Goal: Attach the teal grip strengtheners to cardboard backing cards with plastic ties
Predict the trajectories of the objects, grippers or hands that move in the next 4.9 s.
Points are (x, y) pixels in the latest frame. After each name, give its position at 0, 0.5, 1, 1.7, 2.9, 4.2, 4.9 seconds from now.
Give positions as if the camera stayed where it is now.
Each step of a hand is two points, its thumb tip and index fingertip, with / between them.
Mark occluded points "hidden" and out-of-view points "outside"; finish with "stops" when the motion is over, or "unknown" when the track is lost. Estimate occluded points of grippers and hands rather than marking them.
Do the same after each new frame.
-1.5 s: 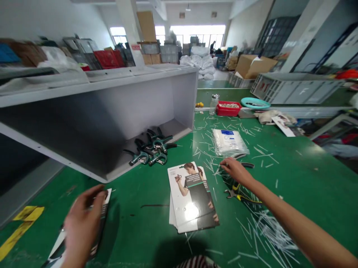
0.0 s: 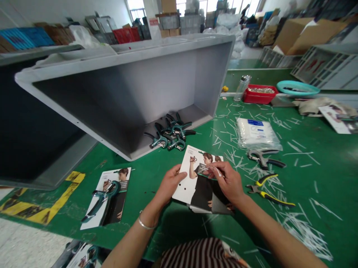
printed cardboard backing card: (197, 179) (187, 177) (190, 181) (190, 182) (189, 182) (199, 177) (207, 180)
white plastic tie: (209, 167) (198, 172) (195, 174) (193, 174) (192, 175) hidden hidden
white plastic tie: hidden hidden hidden hidden hidden (228, 142) (234, 158)
left hand: (189, 174)/(189, 167) (178, 172)/(180, 169) (182, 188)/(186, 181) (184, 185)/(181, 189) (184, 186)/(181, 188) (196, 172)/(194, 166) (187, 166)/(188, 162)
right hand: (214, 168)/(211, 167) (194, 172)/(192, 173) (192, 174)/(190, 175) (194, 175)/(191, 176) (194, 177)/(191, 177) (228, 142)/(228, 141) (235, 149)/(231, 151)

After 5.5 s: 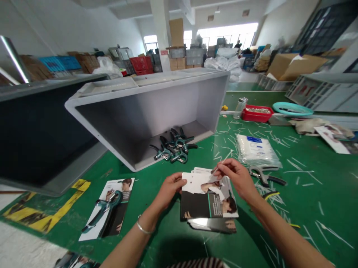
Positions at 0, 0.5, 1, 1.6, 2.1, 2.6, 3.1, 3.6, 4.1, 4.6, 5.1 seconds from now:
printed cardboard backing card: (208, 195) (204, 193) (208, 194) (206, 199) (203, 200) (203, 202) (204, 203) (200, 190) (202, 187) stops
teal grip strengthener: (183, 146) (183, 146) (183, 146) (183, 146) (183, 146) (183, 146) (183, 146) (183, 147) (199, 146) (205, 189) (205, 192)
white plastic tie: (222, 164) (206, 171) (203, 170) (195, 180) (192, 178) (192, 181) (188, 180) (192, 204) (196, 199) hidden hidden
left hand: (188, 181)/(189, 178) (188, 179)/(190, 173) (189, 183)/(189, 181) (185, 193)/(191, 191) (182, 198)/(187, 198) (188, 191)/(193, 192) (185, 184)/(186, 179) (186, 198)/(183, 188) (180, 185)/(177, 175) (196, 186)/(198, 181) (204, 180)/(206, 181)
right hand: (219, 166)/(218, 168) (203, 173)/(201, 172) (199, 175)/(199, 176) (194, 179)/(194, 180) (193, 179)/(192, 180) (194, 182)/(191, 182) (190, 192)/(192, 192) (197, 148)/(191, 145) (206, 147)/(207, 146) (213, 197)/(215, 197) (207, 186)/(207, 188)

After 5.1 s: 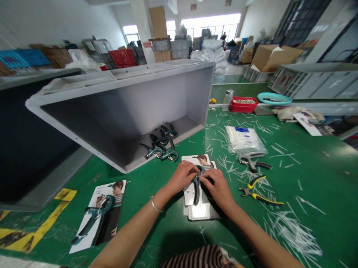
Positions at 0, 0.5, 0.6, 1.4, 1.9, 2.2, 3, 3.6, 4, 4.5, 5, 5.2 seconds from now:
teal grip strengthener: (200, 184) (199, 184) (199, 184) (198, 183) (199, 176) (197, 177) (194, 183) (199, 179) (202, 179) stops
white plastic tie: hidden hidden hidden hidden hidden hidden (191, 198) (195, 190) (201, 192) (201, 193) (199, 196) (202, 197)
left hand: (198, 173)/(200, 173) (198, 172)/(200, 170) (198, 172)/(200, 172) (198, 175)/(201, 174) (199, 179)/(199, 182) (202, 197)/(202, 195) (181, 196)/(186, 195) (193, 194)/(194, 191) (197, 195)/(199, 193) (199, 195)/(200, 195) (197, 194)/(196, 200) (200, 198)/(200, 198)
right hand: (201, 178)/(201, 180) (200, 178)/(200, 181) (200, 179)/(200, 183) (199, 180)/(199, 184) (201, 176)/(198, 172) (201, 176)/(198, 173) (198, 199)/(194, 201) (198, 190)/(197, 190) (208, 192)/(210, 194) (203, 192)/(206, 195) (201, 197)/(204, 199) (204, 197)/(205, 199)

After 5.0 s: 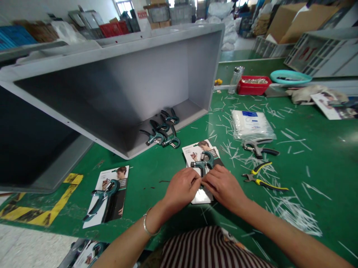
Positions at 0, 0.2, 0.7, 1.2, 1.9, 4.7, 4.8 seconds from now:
printed cardboard backing card: (201, 165) (201, 165) (203, 165) (202, 164) (202, 162) (122, 162) (122, 162)
yellow-handled cutting pliers: (260, 177) (260, 177) (260, 177) (263, 162) (218, 168) (242, 188) (242, 188)
gray and black grip strengthener: (259, 149) (259, 149) (259, 149) (259, 149) (259, 149) (273, 146) (289, 150)
left hand: (200, 179)/(199, 185) (202, 183)/(202, 183) (190, 176)/(189, 172) (197, 166)/(194, 159) (196, 165)/(192, 158) (160, 171)/(158, 163) (174, 173)/(174, 166)
right hand: (204, 182)/(207, 184) (207, 182)/(208, 184) (230, 182)/(227, 171) (260, 166)/(254, 166) (234, 168)/(218, 154) (244, 151)/(241, 143) (263, 155)/(257, 148)

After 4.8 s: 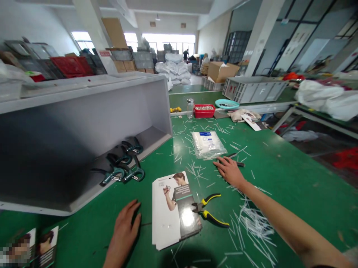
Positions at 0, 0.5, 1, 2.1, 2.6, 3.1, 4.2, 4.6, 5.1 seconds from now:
printed cardboard backing card: (175, 208) (175, 208) (175, 208) (175, 208) (175, 208) (175, 208) (146, 207) (144, 214) (138, 207)
clear bag of white plastic ties: (208, 144) (208, 143) (210, 135) stops
gray and black grip strengthener: (230, 162) (253, 164) stops
white plastic tie: hidden hidden hidden hidden (248, 145) (233, 145) (167, 175) (157, 192) (151, 201)
right hand: (220, 168)/(214, 163) (215, 155)/(212, 152) (212, 134)/(213, 128) (227, 152)/(226, 154) (246, 145)/(248, 145) (233, 144)/(232, 146) (163, 181)/(167, 181) (155, 194)/(155, 193) (147, 204)/(146, 204)

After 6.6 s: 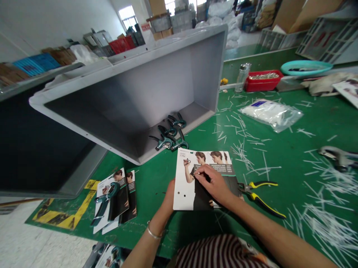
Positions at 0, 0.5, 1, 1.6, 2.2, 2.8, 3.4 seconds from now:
printed cardboard backing card: hidden (186, 183) (191, 183) (193, 165) (214, 173) stops
white plastic tie: (196, 174) (190, 179) hidden hidden hidden hidden hidden
white plastic tie: hidden hidden hidden (272, 140) (214, 153) (201, 162) (203, 161)
right hand: (197, 175)/(196, 177) (193, 183)/(191, 183) (258, 168)/(254, 167) (276, 138)/(274, 141) (219, 158)/(220, 160) (207, 159)/(208, 162) (213, 161)/(213, 162)

